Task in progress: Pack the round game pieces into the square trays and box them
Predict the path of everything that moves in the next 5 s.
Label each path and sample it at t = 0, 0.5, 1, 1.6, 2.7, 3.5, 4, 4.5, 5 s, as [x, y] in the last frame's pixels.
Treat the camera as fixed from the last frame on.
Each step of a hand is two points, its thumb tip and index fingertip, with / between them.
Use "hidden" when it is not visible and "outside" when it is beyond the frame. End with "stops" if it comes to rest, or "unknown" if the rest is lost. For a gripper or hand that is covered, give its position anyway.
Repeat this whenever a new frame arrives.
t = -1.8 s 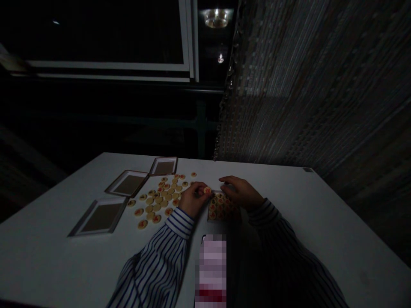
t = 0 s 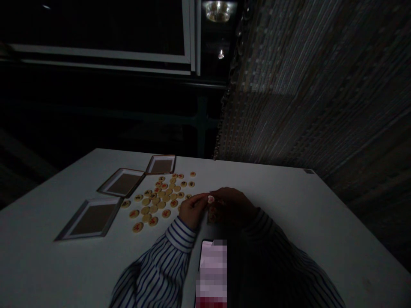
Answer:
left hand: [209, 198]/[210, 195] [204, 199]/[206, 196] [202, 201]/[207, 198] [202, 202]/[207, 198] [202, 201]/[206, 198] [201, 202]/[206, 198] [200, 201]/[205, 197] [195, 197]/[198, 192] [188, 196]/[189, 191]
right hand: [212, 204]/[209, 201] [216, 197]/[216, 193] [217, 201]/[217, 197] [215, 199]/[215, 199] [216, 200]/[217, 200] [216, 202]/[216, 201] [219, 196]/[219, 194] [225, 186]/[223, 186] [223, 187]/[221, 187]

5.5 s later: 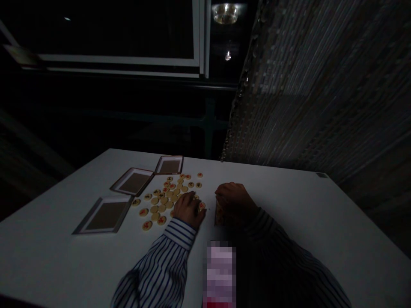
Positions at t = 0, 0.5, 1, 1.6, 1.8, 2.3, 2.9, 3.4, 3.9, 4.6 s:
round wooden game piece with red character: [202, 206] [201, 206] [206, 199] [220, 196] [221, 199] [223, 201] [224, 202] [223, 203] [221, 199] [221, 199]
left hand: [203, 209]/[201, 201] [202, 208]/[201, 202] [206, 203]/[205, 195] [220, 201]/[219, 193] [222, 203]/[220, 196] [224, 205]/[221, 198] [219, 200]/[220, 197] stops
right hand: [219, 196]/[216, 194] [220, 197]/[217, 194] [223, 196]/[220, 191] [232, 192]/[228, 191] [229, 196]/[226, 194] [227, 201]/[223, 199] [228, 200]/[222, 198] stops

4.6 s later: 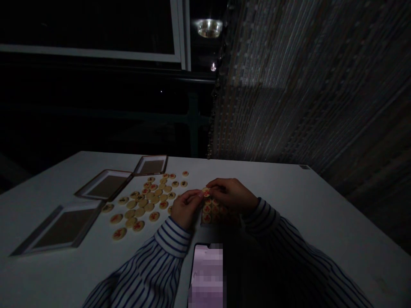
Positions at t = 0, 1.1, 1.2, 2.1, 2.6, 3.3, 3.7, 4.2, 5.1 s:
left hand: [205, 194]/[204, 193] [204, 194]/[203, 194] [203, 194]/[203, 193] [203, 193]/[204, 191] [205, 194]/[205, 193] [202, 192]/[203, 194] [201, 191]/[201, 192] [198, 191]/[198, 190] [197, 197]/[199, 194]
right hand: [211, 193]/[205, 189] [210, 193]/[203, 190] [210, 192]/[203, 190] [211, 191]/[206, 189] [207, 196]/[206, 189] [205, 197]/[202, 187] [204, 198]/[202, 188] [212, 191]/[209, 183] [211, 194]/[210, 189]

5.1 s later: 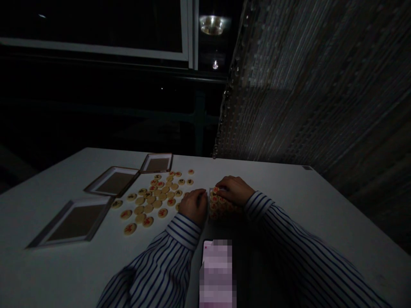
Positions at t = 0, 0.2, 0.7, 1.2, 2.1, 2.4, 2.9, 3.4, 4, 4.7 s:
left hand: [204, 195]/[206, 192] [204, 195]/[205, 192] [204, 194]/[206, 192] [205, 195]/[206, 193] [205, 196]/[206, 194] [205, 196]/[206, 194] [208, 197]/[208, 196] [209, 198]/[209, 197] [187, 201]/[187, 198] [161, 179]/[162, 175]
right hand: [217, 192]/[216, 188] [216, 193]/[215, 189] [217, 193]/[215, 190] [217, 193]/[214, 190] [218, 192]/[215, 188] [227, 186]/[223, 183] [234, 187]/[229, 182] [236, 187]/[230, 181] [232, 186]/[226, 182] [192, 170]/[191, 169]

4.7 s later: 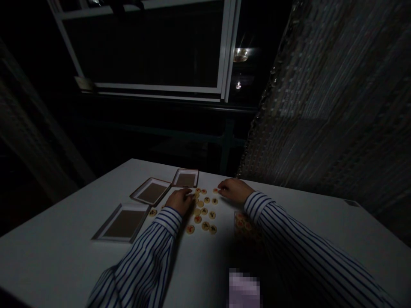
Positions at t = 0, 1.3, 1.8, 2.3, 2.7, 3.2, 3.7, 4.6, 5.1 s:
round wooden game piece with red character: [198, 191] [199, 190] [197, 184] [200, 182] [206, 185] [219, 190] [230, 194] [240, 212] [239, 215]
left hand: [191, 195]/[191, 191] [193, 193]/[197, 188] [191, 187]/[195, 181] [196, 180]/[197, 177] [205, 183]/[205, 182] [218, 189]/[217, 188] [229, 194]/[226, 192] [242, 215]/[239, 210] [243, 218]/[237, 215]
right hand: [220, 191]/[218, 189] [200, 191]/[199, 190] [197, 185]/[198, 183] [202, 185]/[202, 180] [208, 188]/[208, 183] [220, 195]/[219, 188] [233, 200]/[229, 192] [248, 215]/[240, 210] [245, 218]/[238, 215]

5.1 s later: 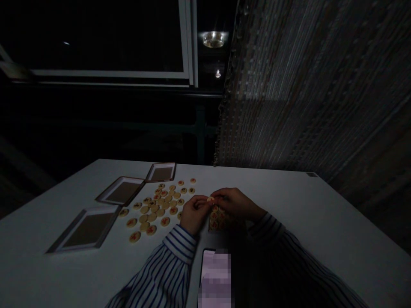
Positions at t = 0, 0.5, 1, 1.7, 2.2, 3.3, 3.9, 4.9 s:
round wooden game piece with red character: [211, 200] [212, 203] [210, 199] [212, 195] [217, 193] [223, 199] stops
right hand: [215, 201]/[210, 200] [215, 203]/[210, 201] [214, 201]/[209, 194] [215, 200]/[212, 192] [219, 198]/[216, 190] [223, 202]/[223, 198] stops

